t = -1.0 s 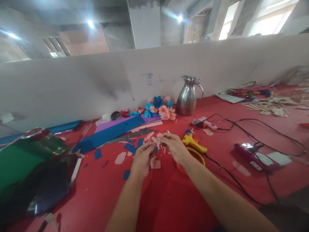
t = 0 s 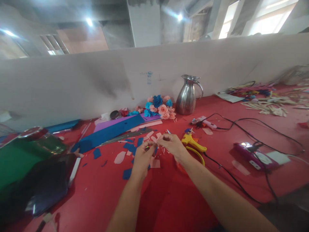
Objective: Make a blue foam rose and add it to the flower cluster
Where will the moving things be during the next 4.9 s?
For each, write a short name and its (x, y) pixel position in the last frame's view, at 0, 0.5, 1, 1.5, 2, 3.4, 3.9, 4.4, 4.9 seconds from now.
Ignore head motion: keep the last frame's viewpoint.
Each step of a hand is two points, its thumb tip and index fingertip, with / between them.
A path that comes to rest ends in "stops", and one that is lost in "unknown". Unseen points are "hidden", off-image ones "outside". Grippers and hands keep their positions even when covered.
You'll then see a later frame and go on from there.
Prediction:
thin pink rolled foam stem: (156, 142) (157, 142) (157, 142) (157, 142) (156, 142) (157, 142) (149, 139) (148, 138) (146, 139)
left hand: (158, 144)/(157, 146) (157, 144)/(157, 147) (159, 145)/(158, 148) (158, 145)/(157, 146) (158, 146)/(157, 147) (158, 146)/(158, 147) (152, 143)/(150, 143) (153, 143)/(152, 141) (153, 143)/(152, 141)
right hand: (158, 142)/(160, 145) (159, 143)/(157, 146) (158, 143)/(158, 146) (156, 142)/(158, 145) (156, 142)/(157, 146) (156, 144)/(157, 146) (151, 150)/(152, 147) (150, 148)/(151, 149) (149, 148)/(150, 149)

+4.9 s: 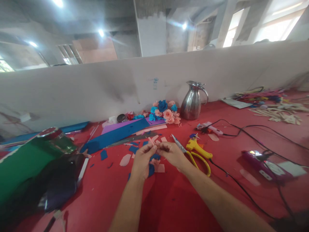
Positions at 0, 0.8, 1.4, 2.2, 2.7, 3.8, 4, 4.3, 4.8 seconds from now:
thin pink rolled foam stem: (152, 142) (139, 140) (134, 140) (151, 141) (151, 141) (137, 141) (140, 142) (144, 143) (146, 143)
jagged blue foam scrap: (151, 169) (151, 169) (151, 169) (151, 169) (151, 169) (147, 163) (150, 163) (154, 153) (156, 150)
left hand: (159, 147)/(158, 144) (146, 141)/(142, 144) (141, 140)/(139, 142) (158, 144)/(156, 144) (154, 144)/(154, 143) (147, 142)/(145, 148) unknown
right hand: (155, 151)/(155, 152) (158, 153)/(160, 156) (162, 153)/(159, 155) (154, 150)/(154, 158) (162, 152)/(155, 154) (164, 150)/(162, 152) (163, 146)/(160, 147) (162, 143)/(161, 139) (161, 144)/(161, 147)

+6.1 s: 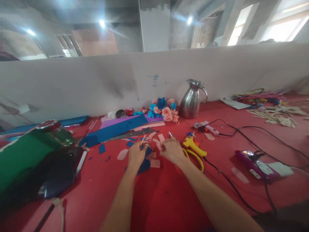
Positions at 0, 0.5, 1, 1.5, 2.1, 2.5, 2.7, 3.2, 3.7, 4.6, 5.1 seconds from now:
thin pink rolled foam stem: (143, 141) (141, 139) (139, 138) (137, 138) (143, 140) (142, 140) (141, 140) (143, 141) stops
small pink foam petal: (159, 146) (154, 144) (154, 143) (153, 142) (154, 141) (154, 142) (151, 142) (153, 144) stops
left hand: (146, 146)/(148, 142) (155, 145)/(152, 145) (152, 143)/(149, 144) (150, 143)/(148, 142) (155, 143)/(155, 144) (154, 143)/(153, 145) (154, 143)/(153, 145) (155, 146)/(154, 148) (155, 144)/(155, 145) stops
right hand: (161, 148)/(162, 149) (157, 143)/(157, 147) (157, 144)/(156, 146) (159, 142)/(159, 144) (157, 143)/(155, 145) stops

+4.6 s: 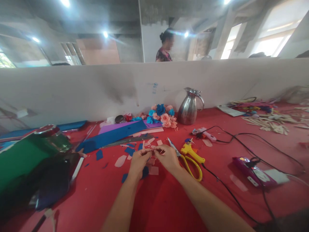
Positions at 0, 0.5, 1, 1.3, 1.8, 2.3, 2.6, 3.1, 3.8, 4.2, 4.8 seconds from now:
thin pink rolled foam stem: (143, 146) (144, 145) (144, 146) (144, 146) (144, 146) (133, 144) (138, 144) (142, 146) (140, 145) (138, 144) hidden
small pink foam petal: (153, 149) (153, 149) (153, 148) (153, 148) (154, 148) (160, 145) (157, 149) (155, 148) (153, 149) (154, 149) (165, 167)
left hand: (154, 151)/(154, 151) (154, 150)/(155, 151) (154, 150)/(154, 152) (153, 152)/(154, 152) (154, 152)/(155, 153) (143, 148)/(142, 148) (147, 151)/(145, 151) (154, 152)/(151, 146) (152, 149)/(151, 150) (152, 149)/(149, 151) (162, 164)/(161, 166)
right hand: (156, 150)/(152, 150) (156, 151)/(152, 151) (156, 151)/(151, 151) (156, 151)/(151, 151) (156, 151)/(152, 152) (163, 147)/(160, 147) (159, 143)/(155, 145) (158, 147)/(157, 149) (156, 146)/(155, 149) (160, 144)/(159, 146) (198, 157)/(197, 152)

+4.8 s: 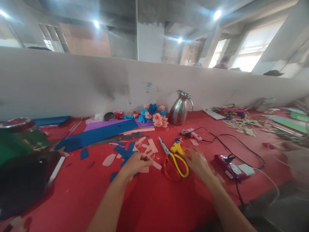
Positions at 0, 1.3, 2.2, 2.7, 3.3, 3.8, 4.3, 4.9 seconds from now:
small pink foam petal: (156, 165) (156, 173) (156, 173) (156, 173) (156, 173) (156, 173) (156, 173) (156, 170)
yellow hot glue gun: (179, 150) (178, 174) (176, 177) (176, 176) (176, 176) (176, 175) (177, 175) (183, 162)
left hand: (153, 163)/(152, 164) (152, 170)/(154, 172) (154, 172)/(154, 172) (153, 172)/(154, 173) (154, 172)/(154, 173) (154, 172)/(154, 173) (154, 173)/(154, 174) (153, 170)/(152, 171)
right hand: (186, 155)/(185, 151) (177, 185)/(182, 193) (176, 187)/(182, 195) (176, 186)/(181, 193) (175, 187)/(179, 194) (176, 185)/(180, 193) (176, 186)/(178, 188) (181, 168)/(181, 165)

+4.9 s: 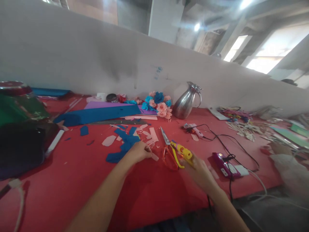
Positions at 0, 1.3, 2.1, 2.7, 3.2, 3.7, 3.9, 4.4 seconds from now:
thin pink rolled foam stem: (149, 148) (141, 125) (147, 131) (151, 136) stops
small pink foam petal: (154, 157) (157, 130) stops
yellow hot glue gun: (184, 153) (186, 140) stops
left hand: (152, 156)/(150, 157) (143, 130)/(144, 129) (152, 136)/(148, 137) (154, 138)/(149, 138) (155, 138)/(151, 138) (155, 138)/(151, 138) (155, 138)/(151, 139) (156, 138)/(151, 136)
right hand: (180, 158)/(180, 155) (159, 127)/(156, 126) (160, 127)/(156, 126) (160, 127)/(156, 126) (158, 128)/(154, 127) (158, 128)/(153, 127) stops

